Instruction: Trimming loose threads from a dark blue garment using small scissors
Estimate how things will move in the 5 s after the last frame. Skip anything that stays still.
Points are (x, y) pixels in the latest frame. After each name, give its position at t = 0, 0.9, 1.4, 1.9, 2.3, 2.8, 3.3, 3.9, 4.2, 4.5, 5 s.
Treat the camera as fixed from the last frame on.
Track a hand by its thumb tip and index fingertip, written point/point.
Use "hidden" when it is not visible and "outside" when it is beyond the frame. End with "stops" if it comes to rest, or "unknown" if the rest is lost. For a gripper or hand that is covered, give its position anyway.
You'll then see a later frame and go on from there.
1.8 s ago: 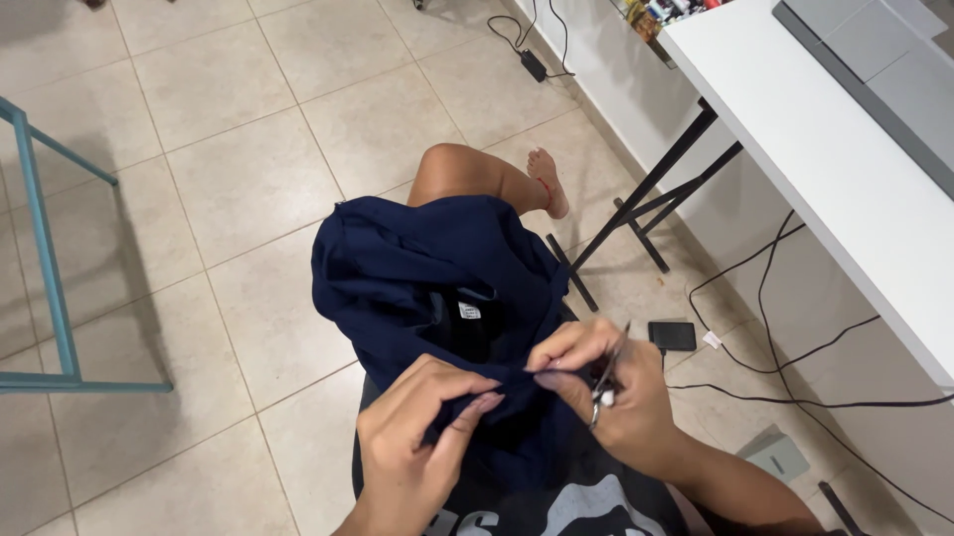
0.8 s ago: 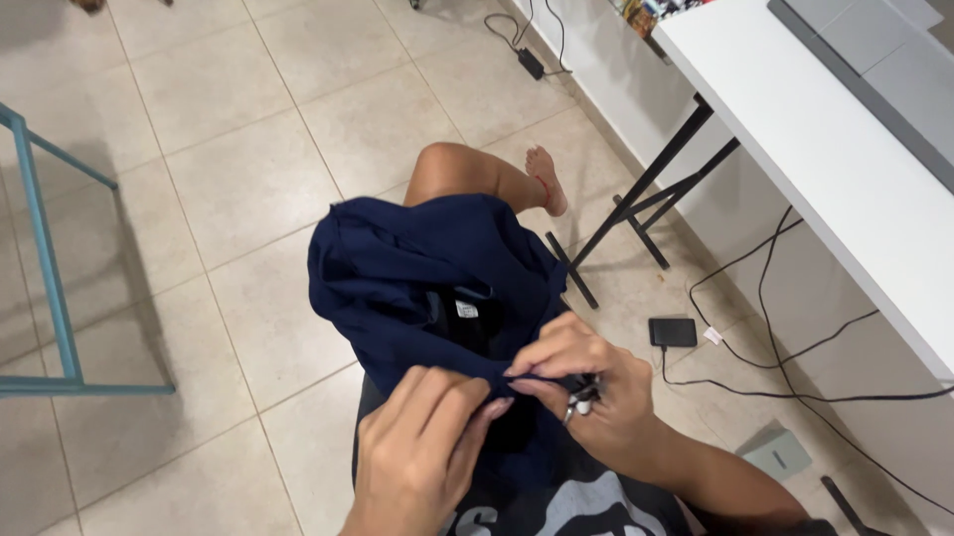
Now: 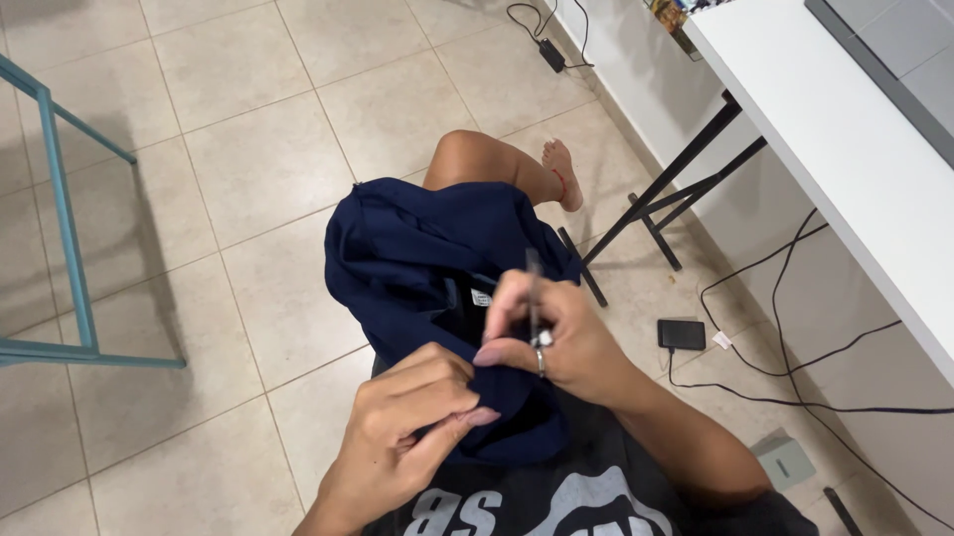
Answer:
dark blue garment: (453, 298) (452, 278) (460, 276) (463, 274) (463, 274) (466, 276) (461, 280) (458, 282) (462, 282) stops
small metal scissors: (538, 325) (606, 483) (557, 445) (561, 440) (558, 434) (558, 435) (552, 435) (556, 438) (591, 432) (550, 350) (574, 339)
left hand: (490, 407)/(484, 420) (497, 394)/(494, 402) (504, 400)/(495, 405) (512, 402)/(496, 412) (518, 403)/(503, 415) (522, 409)/(498, 421) (511, 414)/(499, 428) (510, 411)/(497, 432) (514, 404)/(512, 404) (501, 402)/(492, 404) (484, 369)/(492, 374)
right hand: (477, 354)/(496, 340) outside/(547, 434) (521, 512)/(541, 426) (523, 507)/(547, 436) (517, 453)/(558, 433) (519, 458)/(555, 433) (515, 453)/(559, 437) (516, 458)/(577, 438) (537, 473)/(554, 411) (520, 411)/(498, 379) (509, 354)/(534, 342)

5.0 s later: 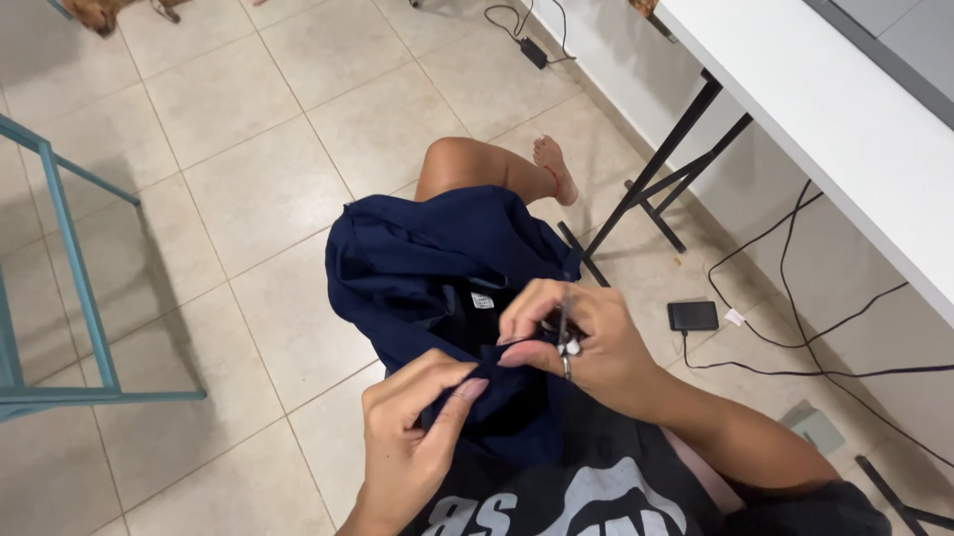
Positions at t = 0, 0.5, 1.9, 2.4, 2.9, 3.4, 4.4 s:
small metal scissors: (565, 337) (545, 365) (553, 438) (552, 438) (553, 429) (549, 428) (561, 437)
left hand: (480, 376)/(489, 379) (502, 407)/(452, 443) (494, 405)/(462, 426) (495, 406)/(466, 425) (502, 412)/(488, 422) (500, 414)/(494, 430) (503, 403)/(495, 416)
right hand: (502, 358)/(526, 343) (490, 401)/(502, 366) (537, 514)/(558, 439) (537, 503)/(549, 435) (528, 460)/(570, 426) (519, 442)/(573, 422) (539, 503)/(576, 437)

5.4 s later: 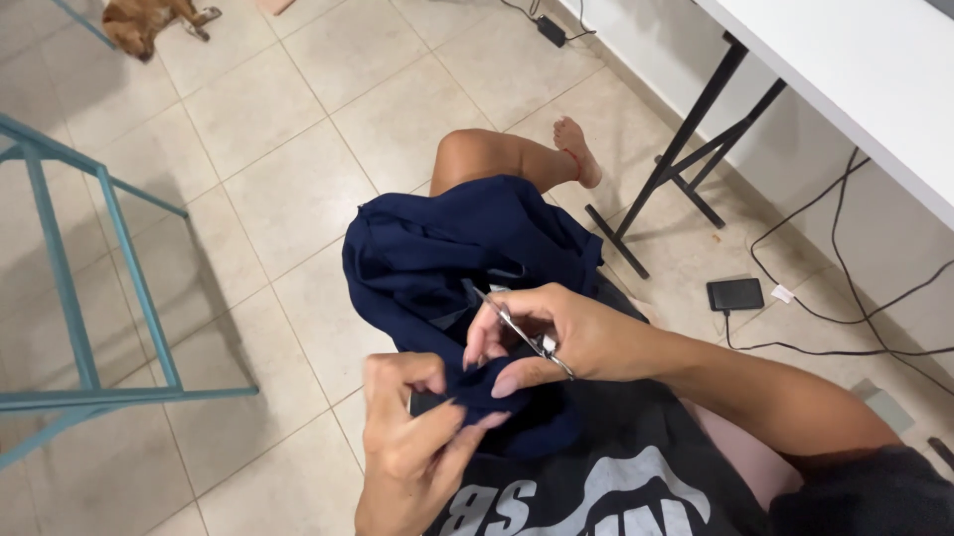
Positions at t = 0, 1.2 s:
small metal scissors: (528, 338) (545, 363)
left hand: (498, 407)/(449, 434) (507, 418)/(508, 413)
right hand: (491, 390)/(473, 363) (492, 408)/(513, 378)

